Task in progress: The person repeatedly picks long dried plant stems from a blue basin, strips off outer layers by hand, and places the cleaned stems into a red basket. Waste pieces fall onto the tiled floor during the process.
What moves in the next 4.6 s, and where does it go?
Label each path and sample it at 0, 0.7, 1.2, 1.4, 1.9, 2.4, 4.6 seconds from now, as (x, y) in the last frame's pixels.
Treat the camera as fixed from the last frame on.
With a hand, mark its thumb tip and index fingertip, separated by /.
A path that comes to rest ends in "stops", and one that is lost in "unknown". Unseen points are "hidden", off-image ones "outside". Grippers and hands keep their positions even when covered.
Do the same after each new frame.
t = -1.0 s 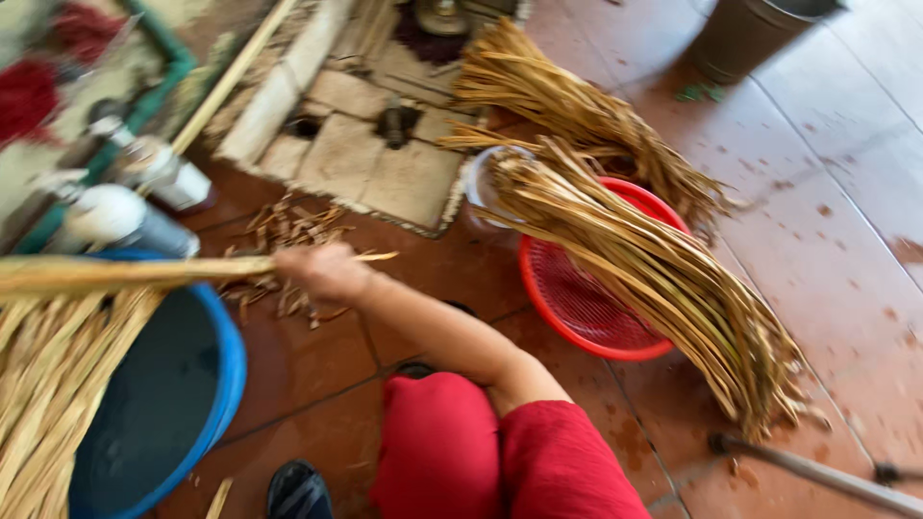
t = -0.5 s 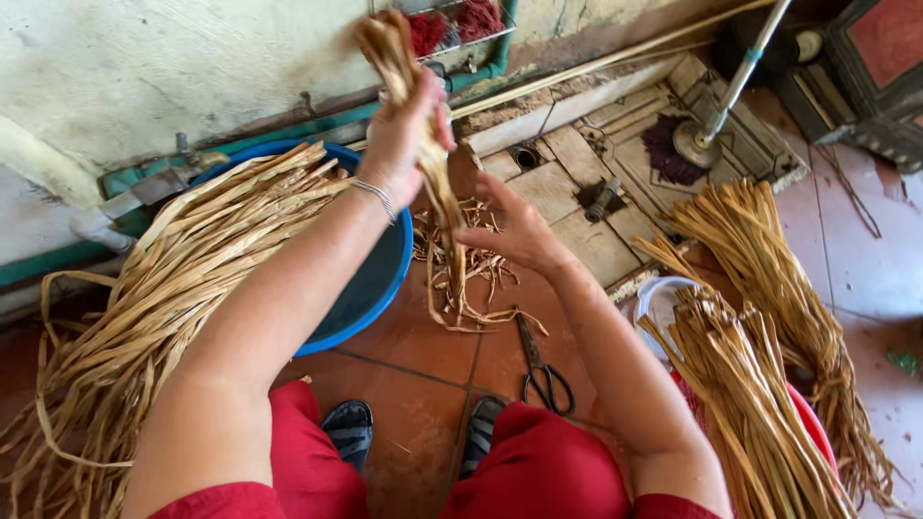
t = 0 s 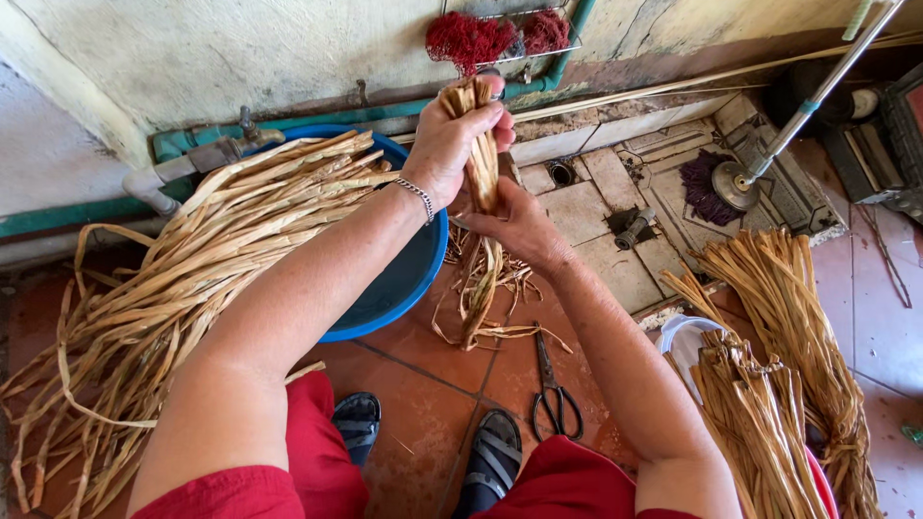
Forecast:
bundle of dried plant stems: (483, 195) (508, 223) (505, 259) (501, 267) (493, 269) (498, 261) hidden
left hand: (500, 103)/(502, 87) (547, 103)/(556, 130) (532, 94)/(516, 147) (537, 100)/(521, 149) (546, 114)/(535, 150) (550, 116)/(543, 125) (400, 303)/(398, 292)
right hand: (469, 217)/(481, 196) (487, 194)/(493, 171) (474, 200)/(489, 199) (475, 197)/(491, 197) (477, 186)/(488, 196) (487, 180)/(495, 187) unknown

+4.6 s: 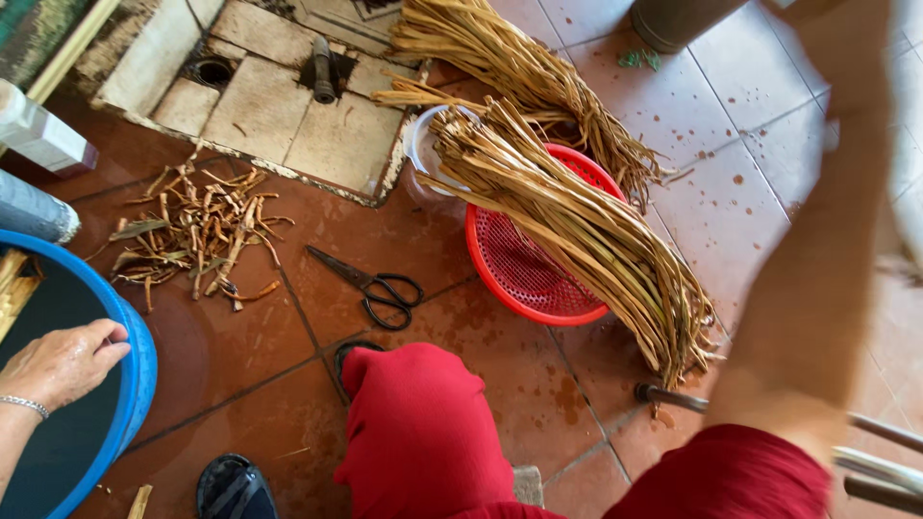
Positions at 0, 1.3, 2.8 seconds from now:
left hand: (127, 347)/(119, 337) outside (36, 182)/(63, 193)

